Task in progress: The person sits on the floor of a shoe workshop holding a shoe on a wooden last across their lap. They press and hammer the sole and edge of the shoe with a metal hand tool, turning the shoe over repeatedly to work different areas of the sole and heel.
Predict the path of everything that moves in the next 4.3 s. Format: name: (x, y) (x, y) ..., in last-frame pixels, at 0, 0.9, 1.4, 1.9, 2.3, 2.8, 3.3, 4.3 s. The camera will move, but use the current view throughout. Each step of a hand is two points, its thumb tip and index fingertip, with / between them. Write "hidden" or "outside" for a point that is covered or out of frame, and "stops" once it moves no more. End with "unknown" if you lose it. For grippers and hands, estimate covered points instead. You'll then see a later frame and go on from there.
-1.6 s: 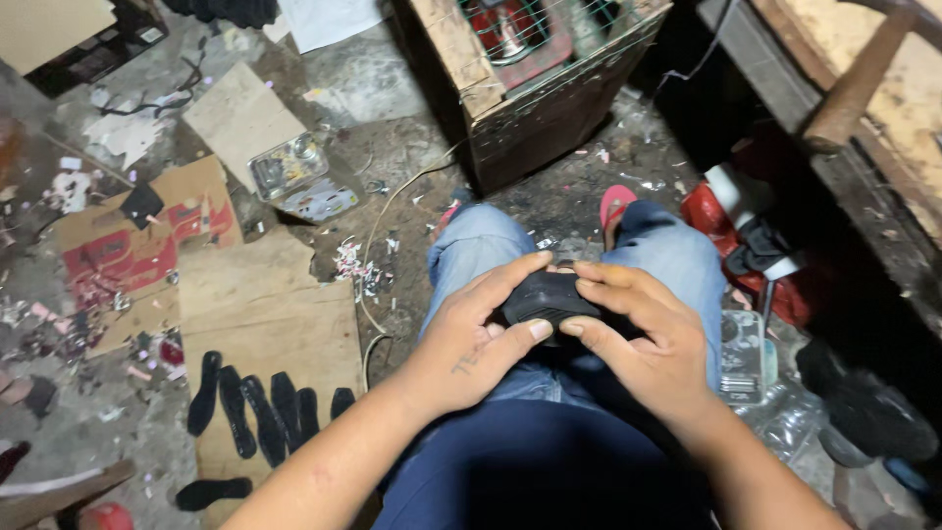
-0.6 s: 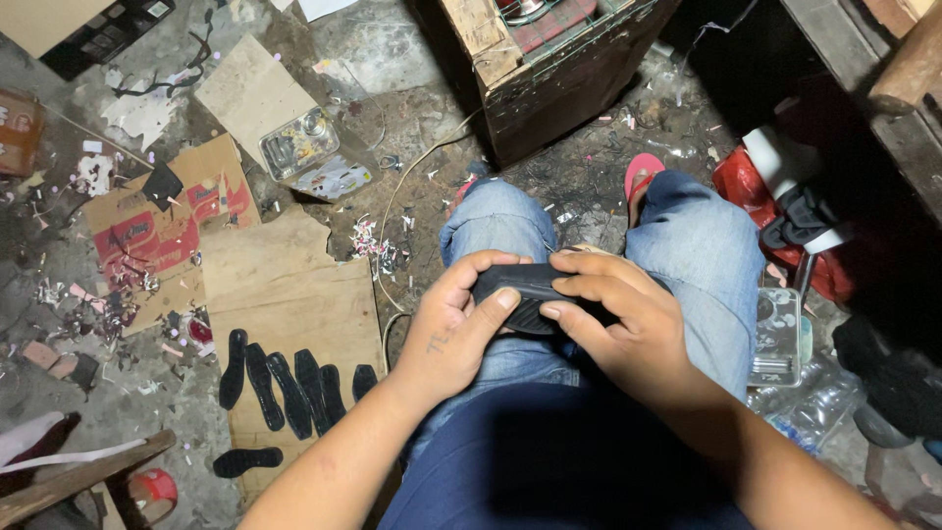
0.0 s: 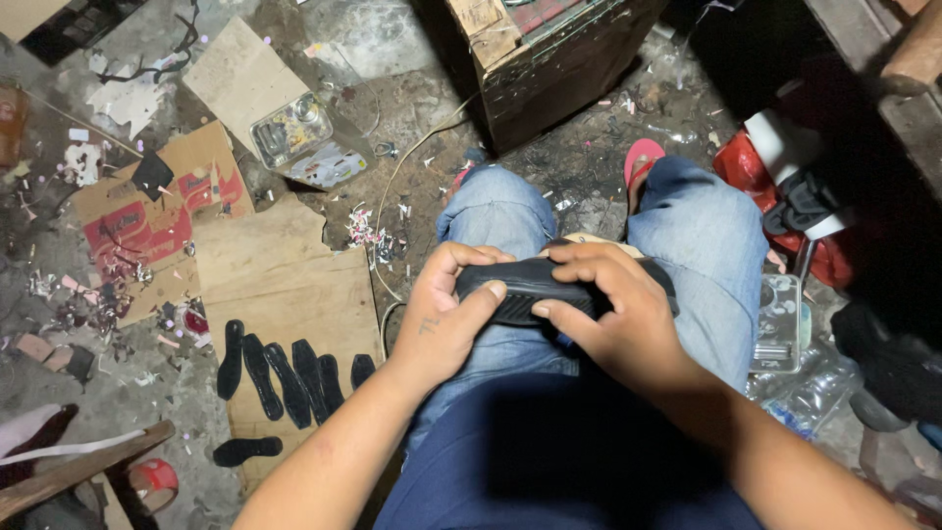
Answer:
black shoe with brown-trimmed strap on a wooden last: (556, 289) (557, 293) (517, 283) (564, 282) (573, 274) (571, 276) (571, 295) (600, 273)
left hand: (497, 290)/(489, 265) (508, 299)/(494, 278) (490, 300)/(453, 220) (576, 320)/(555, 233) (564, 324)/(554, 223) (561, 323)/(567, 234) (559, 341)/(571, 255) (610, 312)/(624, 232)
right hand: (540, 310)/(562, 276) (547, 316)/(554, 263) (563, 289)/(557, 247) (608, 306)/(611, 254) (658, 279)/(669, 241) (654, 293)/(668, 261) (650, 317)/(670, 299) (660, 290)/(665, 268)

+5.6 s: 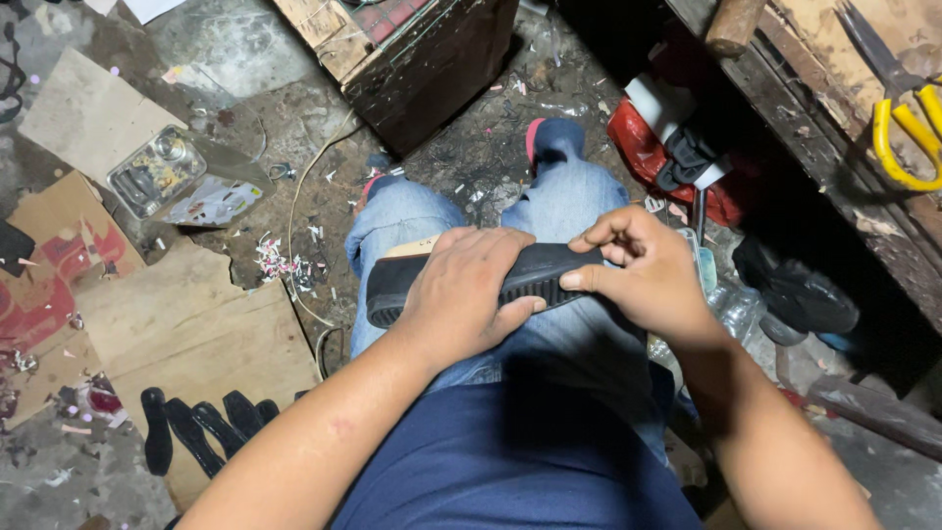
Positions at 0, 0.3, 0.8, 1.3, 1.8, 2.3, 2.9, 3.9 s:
black shoe with brown-trimmed strap on a wooden last: (512, 277) (509, 269) (512, 269) (498, 268) (494, 266) (488, 265) (474, 266) (457, 262)
left hand: (539, 308)/(531, 242) (539, 298)/(533, 239) (541, 302)/(523, 243) (504, 302)/(492, 222) (511, 298)/(497, 229) (451, 296)/(434, 237) (451, 298)/(429, 246) (435, 297)/(395, 243)
right hand: (571, 276)/(588, 239) (567, 275)/(566, 242) (549, 276)/(557, 258) (554, 265)/(553, 234) (533, 277)/(542, 255) (538, 263)/(523, 239) (505, 282)/(508, 248) (462, 282)/(469, 227)

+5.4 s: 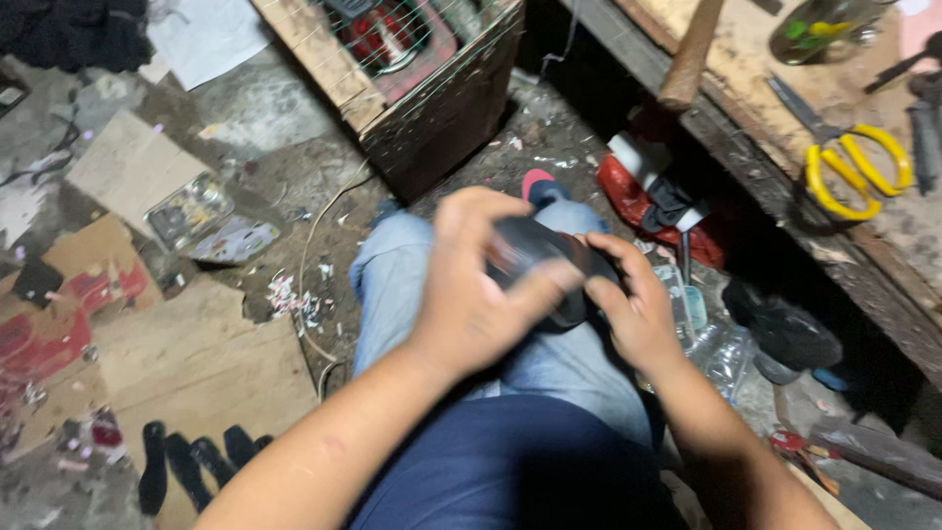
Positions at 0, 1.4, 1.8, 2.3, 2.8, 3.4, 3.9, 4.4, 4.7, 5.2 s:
black shoe with brown-trimmed strap on a wooden last: (548, 268) (492, 266) stops
cobbler's hammer with wooden handle: (696, 44) (696, 44) (701, 17) (609, 224) (536, 284) (569, 305) (588, 277) (866, 321) (776, 276) (630, 279)
left hand: (560, 282)/(520, 217) (430, 270)/(415, 253) (443, 269)/(429, 242) (432, 255)/(430, 239) stops
right hand: (590, 286)/(591, 241) (705, 159)/(728, 136) (683, 1)/(648, 42) (597, 290)/(603, 277) (546, 339)/(561, 302) (571, 346)/(585, 320) (597, 344)/(617, 315) (747, 353)/(742, 317) (704, 337)/(707, 331) (629, 329)/(658, 313)

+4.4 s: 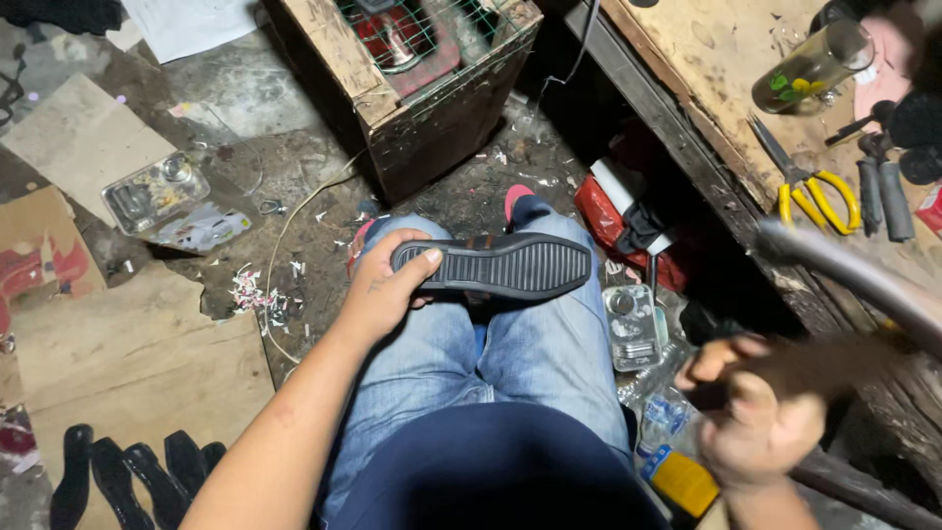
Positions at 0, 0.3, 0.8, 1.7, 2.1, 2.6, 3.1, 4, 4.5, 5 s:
black shoe with brown-trimmed strap on a wooden last: (493, 266) (491, 268) (491, 268) (499, 263) (495, 264) (490, 265) (477, 325) (465, 311) (451, 318) (454, 315)
cobbler's hammer with wooden handle: (832, 342) (748, 300) (614, 296) (745, 349) (525, 292) (557, 274) (593, 337) (560, 288) (557, 312) (539, 302)
left hand: (433, 254)/(432, 244) (434, 254)/(433, 245) (437, 251)/(434, 242) (440, 242)/(438, 237) (448, 302)/(430, 232) (443, 300)/(432, 243) (439, 256)/(459, 251) (429, 214)/(446, 246) (411, 221)/(428, 256) (433, 221)/(421, 268)
right hand: (733, 365)/(726, 334) (684, 352)/(684, 347) (613, 342)/(638, 329) (632, 346)/(646, 310) (533, 342)/(537, 306) (548, 331)/(562, 327) (569, 330)/(571, 350) (515, 299)/(521, 317) (514, 317)/(529, 312) (510, 261)/(527, 288)

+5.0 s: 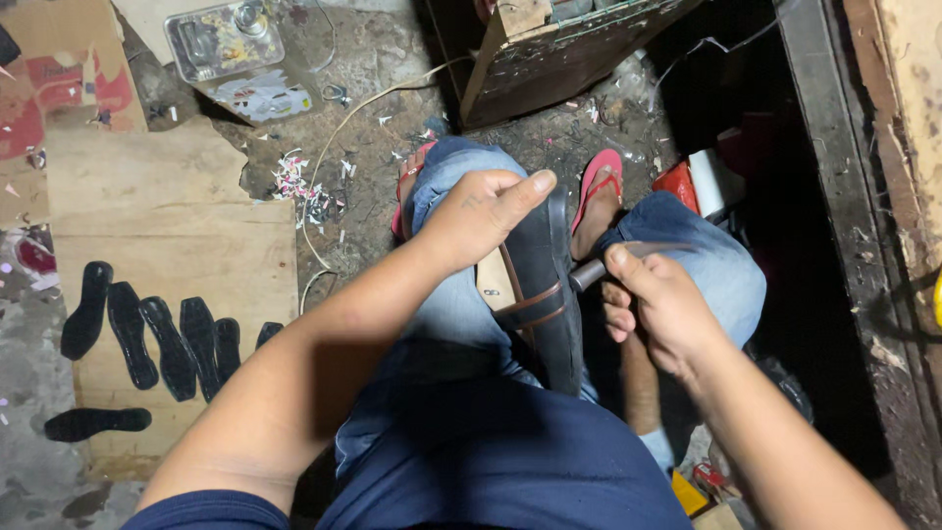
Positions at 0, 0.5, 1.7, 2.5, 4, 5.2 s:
black shoe with brown-trimmed strap on a wooden last: (536, 289) (543, 285) (548, 282) (571, 269) (531, 291) (487, 167)
cobbler's hammer with wooden handle: (630, 302) (656, 265) (637, 229) (758, 346) (691, 295) (618, 334)
left hand: (549, 178)/(512, 224) (578, 189)/(555, 225) (573, 185)/(549, 220) (570, 321)/(578, 224) (546, 350)/(534, 256) (465, 207)/(513, 182)
right hand: (614, 247)/(619, 282) (613, 257)/(627, 286) (629, 185)/(624, 220) (661, 330)/(693, 333) (606, 311)/(643, 319) (543, 294)/(590, 307)

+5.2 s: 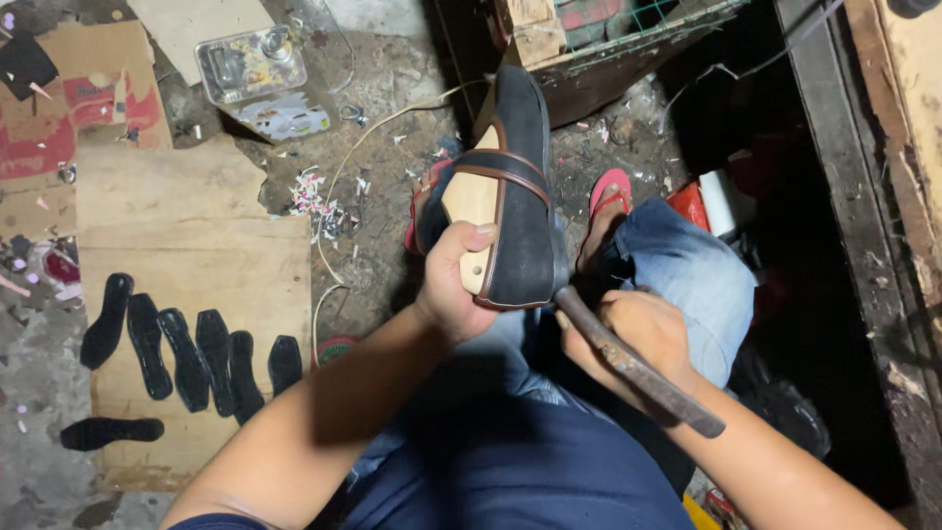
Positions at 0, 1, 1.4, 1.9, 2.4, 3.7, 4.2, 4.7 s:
black shoe with brown-trimmed strap on a wooden last: (505, 194) (529, 190) (542, 231) (505, 300) (505, 299) (504, 276) (504, 288) (516, 286)
cobbler's hammer with wooden handle: (630, 358) (643, 308) (640, 343) (646, 341) (607, 310) (598, 389) (601, 352) (616, 277)
left hand: (483, 232)/(530, 209) (505, 244)/(547, 223) (507, 310)/(542, 237) (525, 197)/(527, 211) (568, 205)/(548, 214) (565, 191)/(518, 169) (522, 176)/(527, 181) (550, 180)/(533, 188)
right hand: (557, 317)/(603, 330) (572, 307)/(620, 318) (566, 351)/(604, 329) (603, 364)/(613, 351) (557, 358)/(579, 348) (557, 385)/(563, 368) (542, 350)/(565, 348) (561, 320)/(586, 313)

